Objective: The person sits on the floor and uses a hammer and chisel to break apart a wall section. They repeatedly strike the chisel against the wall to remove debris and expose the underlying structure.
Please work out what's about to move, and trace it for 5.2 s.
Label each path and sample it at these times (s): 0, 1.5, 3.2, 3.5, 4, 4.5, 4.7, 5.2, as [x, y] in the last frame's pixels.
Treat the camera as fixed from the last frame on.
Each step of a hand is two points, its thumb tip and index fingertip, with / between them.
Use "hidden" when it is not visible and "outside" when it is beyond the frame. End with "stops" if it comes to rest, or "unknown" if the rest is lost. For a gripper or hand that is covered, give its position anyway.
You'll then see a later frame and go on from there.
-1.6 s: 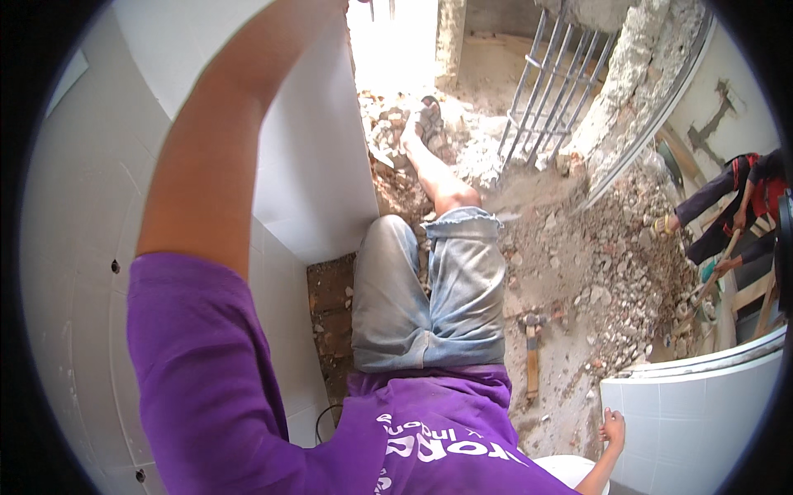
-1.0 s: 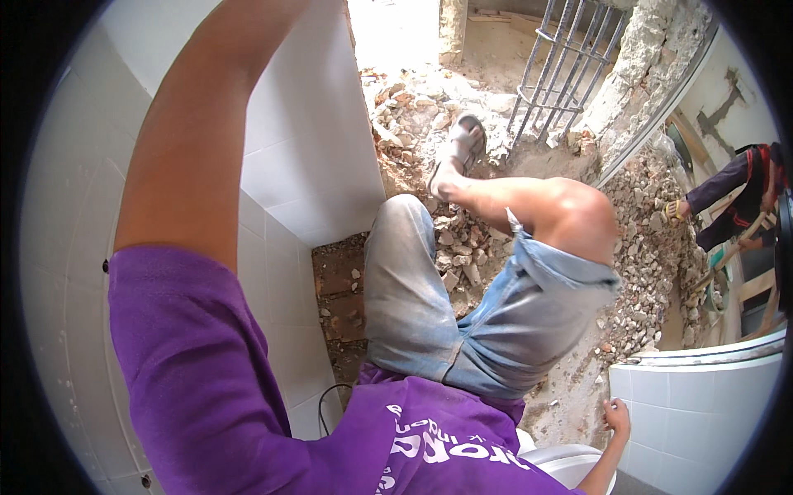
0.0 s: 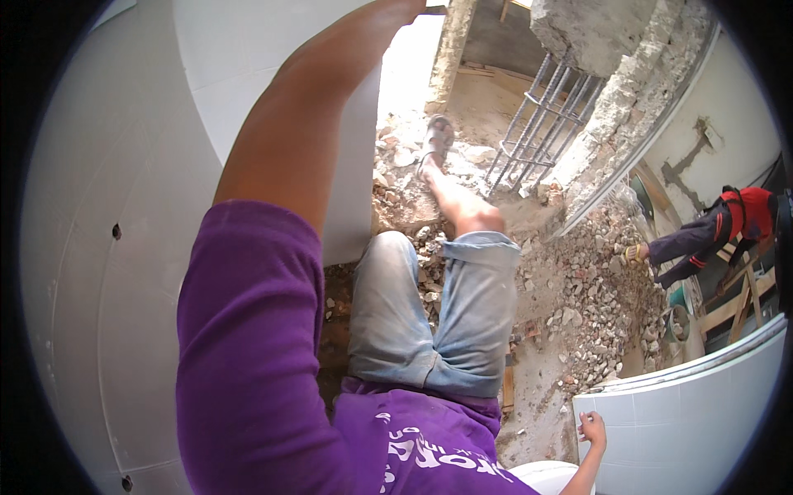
ball-peen hammer with wooden handle: [509, 384] [509, 384] [509, 384] hidden hidden hidden hidden [536, 337]
left hand: [413, 31]/[414, 22] [428, 33]/[428, 22] [417, 20]/[417, 10] [427, 27]/[427, 15] [433, 23]/[432, 10] [433, 22]/[430, 8] [438, 22]/[435, 8] [421, 17]/[401, 13]
right hand: [582, 415]/[584, 420] [575, 423]/[577, 428] [576, 420]/[581, 425] [581, 423]/[585, 428] [577, 430]/[580, 434] [565, 426]/[567, 430] [551, 417]/[555, 417] [503, 378]/[508, 377]

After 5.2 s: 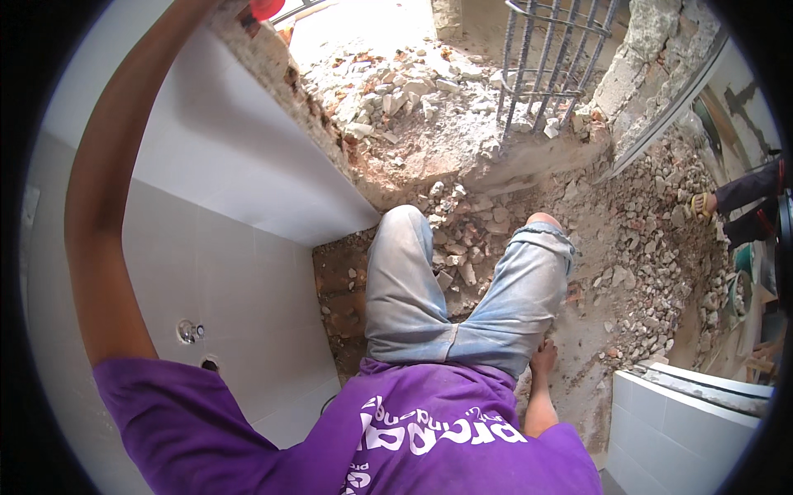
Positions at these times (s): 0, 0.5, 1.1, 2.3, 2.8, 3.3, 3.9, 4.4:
ball-peen hammer with wooden handle: [558, 317] [563, 295] hidden [556, 153] [557, 186] [526, 138] [562, 159] [600, 202]
steel chisel with red hand guard: [261, 9] [274, 53] [289, 74] [301, 75] [297, 83] stops
left hand: outside [285, 37]/[290, 19] [305, 51]/[307, 40] [312, 58]/[307, 51] [312, 62]/[302, 59] [306, 66]/[302, 58] stops
right hand: [537, 339]/[543, 337] [548, 306]/[551, 303] [535, 337]/[536, 337] [552, 158]/[551, 174] [559, 205]/[550, 221] [526, 148]/[521, 163] [561, 171]/[557, 184] [597, 215]/[580, 224]

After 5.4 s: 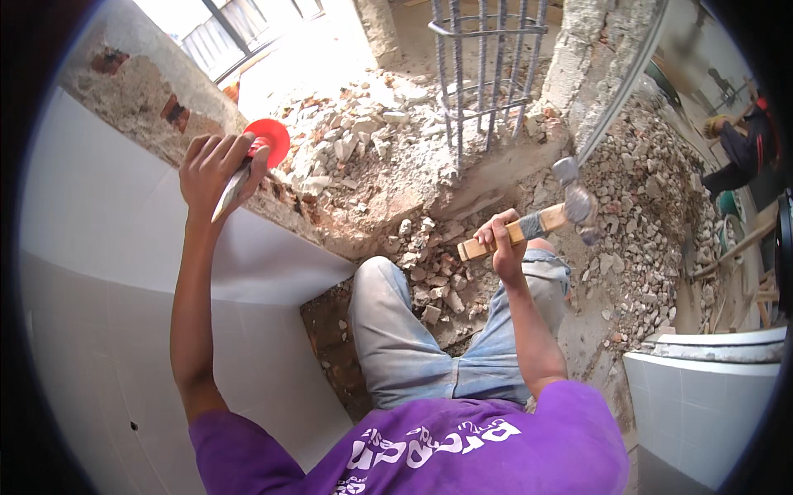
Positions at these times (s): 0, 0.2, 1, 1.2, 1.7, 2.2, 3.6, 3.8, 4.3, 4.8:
ball-peen hammer with wooden handle: [543, 223] [521, 228] [440, 226] [433, 226] [452, 215] [439, 218] [436, 221] [436, 222] [430, 227] [474, 207]
steel chisel with red hand guard: [248, 165] [246, 169] [249, 171] [248, 171] [254, 198] [255, 191] [259, 190] [259, 190] [255, 188] [256, 196]
left hand: [259, 143]/[250, 139] [258, 143]/[250, 138] [264, 147]/[251, 148] [261, 148]/[249, 150] [263, 188]/[253, 177] [265, 179]/[252, 176] [267, 175]/[254, 178] [267, 175]/[253, 179] [254, 184]/[249, 172] [262, 181]/[256, 176]
right hand: [497, 218]/[498, 225] [482, 230]/[486, 237] [447, 246]/[443, 230] [452, 244]/[451, 232] [462, 234]/[468, 232] [457, 235]/[461, 234] [457, 238]/[461, 235] [456, 237]/[461, 236] [451, 243]/[452, 236] [474, 232]/[476, 228]

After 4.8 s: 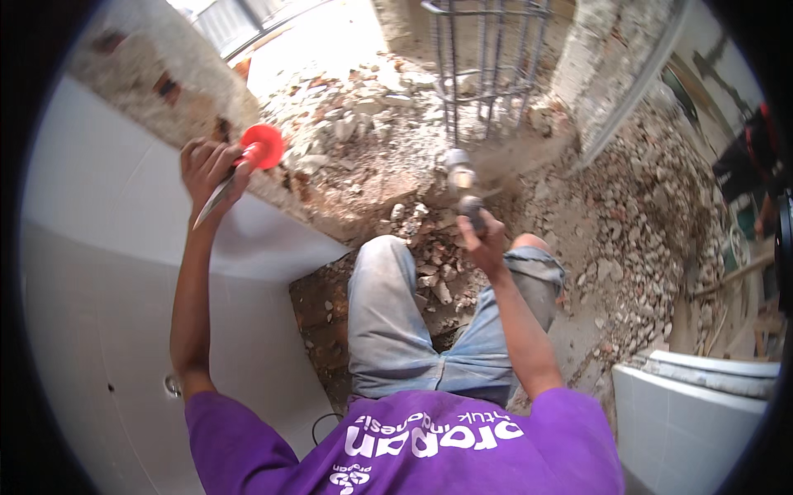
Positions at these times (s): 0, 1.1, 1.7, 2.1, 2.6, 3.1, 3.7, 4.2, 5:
ball-peen hammer with wooden handle: [466, 196] [465, 268] [445, 352] [390, 295] [406, 292] [414, 311] [428, 336] [372, 285] [387, 256]
steel chisel with red hand guard: [240, 168] [344, 253] [332, 251] [330, 251] [333, 248] [337, 247] [337, 249] [336, 246] [347, 234]
left hand: [247, 154]/[242, 149] [326, 235]/[333, 240] [318, 231]/[324, 235] [315, 232]/[323, 232] [318, 228]/[325, 230] [319, 228]/[327, 230] [319, 226]/[325, 231] [323, 225]/[328, 230] [328, 217]/[337, 221]
right hand: [464, 221]/[466, 218] [468, 295]/[450, 284] [418, 368]/[400, 330] [378, 316]/[389, 300] [392, 312]/[402, 310] [385, 318]/[392, 315] [382, 316]/[391, 307] [385, 298]/[393, 288] [398, 287]/[407, 291]

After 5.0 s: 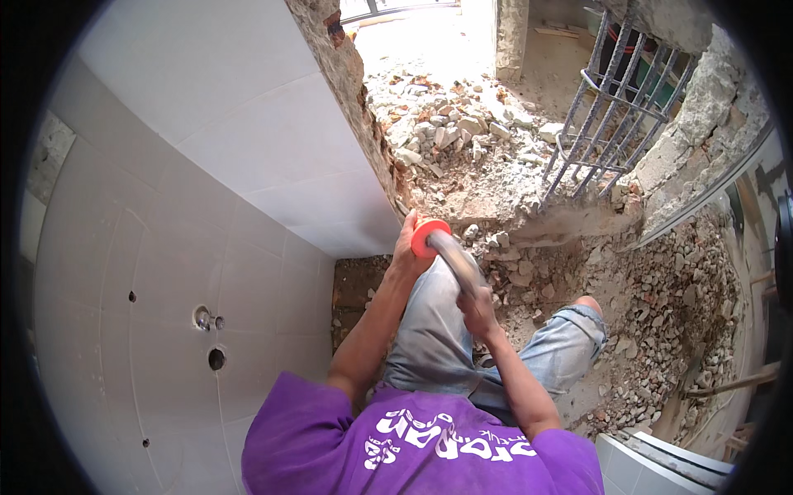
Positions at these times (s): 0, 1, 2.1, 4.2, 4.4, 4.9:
ball-peen hammer with wooden handle: [463, 270] [473, 260] [487, 251] [590, 283] [659, 320] [580, 275]
steel chisel with red hand guard: [428, 236] [440, 230] [438, 223] [439, 223] [439, 220] [432, 221]
left hand: [415, 214]/[423, 222] [424, 211]/[437, 217] [425, 201]/[432, 207] [427, 205]/[434, 208] [421, 206]/[430, 206] [418, 205]/[430, 205]
right hand: [466, 302]/[469, 307] [477, 294]/[476, 298] [496, 270]/[477, 291] [594, 312]/[552, 280] [667, 361]/[635, 297] [572, 307]/[537, 269]

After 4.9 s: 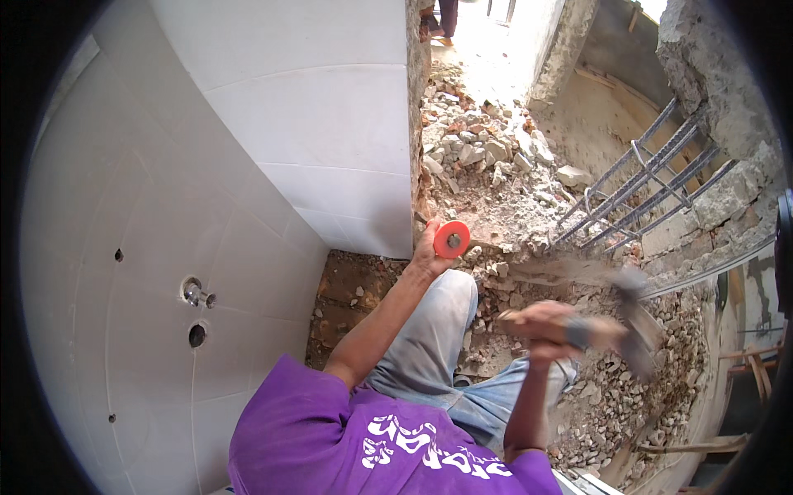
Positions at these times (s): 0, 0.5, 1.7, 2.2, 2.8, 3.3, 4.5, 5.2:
ball-peen hammer with wooden handle: [587, 332] [534, 302] [493, 295] [599, 366] [607, 373] [592, 367] [531, 301] [503, 269]
steel chisel with red hand guard: [446, 238] [444, 239] [443, 252] [450, 237] [449, 230] [443, 232] [449, 259] [456, 222]
left hand: [436, 218]/[449, 221] [434, 219]/[447, 222] [434, 229]/[439, 234] [438, 216]/[445, 220] [436, 210]/[449, 212] [431, 211]/[446, 214] [455, 239]/[458, 247] [442, 201]/[459, 207]
right hand: [574, 358]/[549, 317] [533, 320]/[510, 309] [493, 319]/[484, 312] [588, 392]/[563, 340] [576, 380]/[564, 326] [547, 343]/[536, 321] [532, 327]/[512, 329] [505, 309]/[493, 308]

